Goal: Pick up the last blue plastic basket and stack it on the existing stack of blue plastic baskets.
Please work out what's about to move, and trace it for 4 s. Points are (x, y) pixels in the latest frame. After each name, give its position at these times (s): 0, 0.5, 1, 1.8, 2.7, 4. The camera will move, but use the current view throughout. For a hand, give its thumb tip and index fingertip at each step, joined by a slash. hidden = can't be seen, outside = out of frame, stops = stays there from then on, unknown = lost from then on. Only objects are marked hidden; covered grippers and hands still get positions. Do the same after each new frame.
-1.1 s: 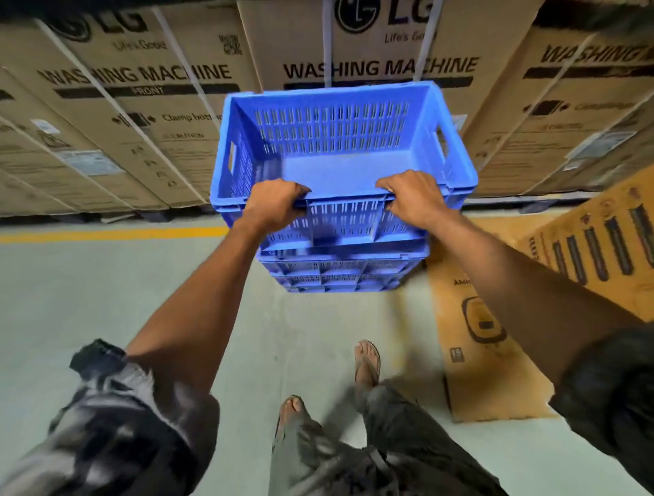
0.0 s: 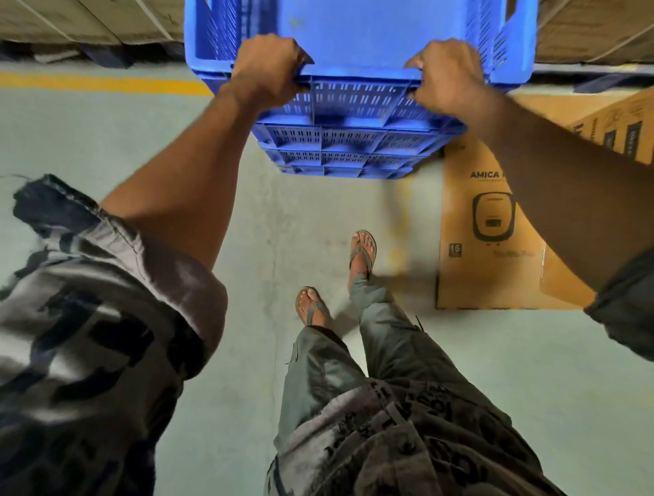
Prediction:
blue plastic basket: (358, 46) (357, 47) (359, 39) (360, 32) (354, 40) (354, 40)
left hand: (304, 85)/(300, 60) (304, 84)/(298, 66) (336, 67)/(320, 73) (329, 78)/(334, 57) (428, 145)/(425, 151) (352, 93)/(351, 73)
right hand: (420, 93)/(413, 67) (422, 99)/(415, 65) (402, 70)/(411, 82) (412, 87)/(419, 62) (444, 161)/(452, 144) (394, 102)/(396, 73)

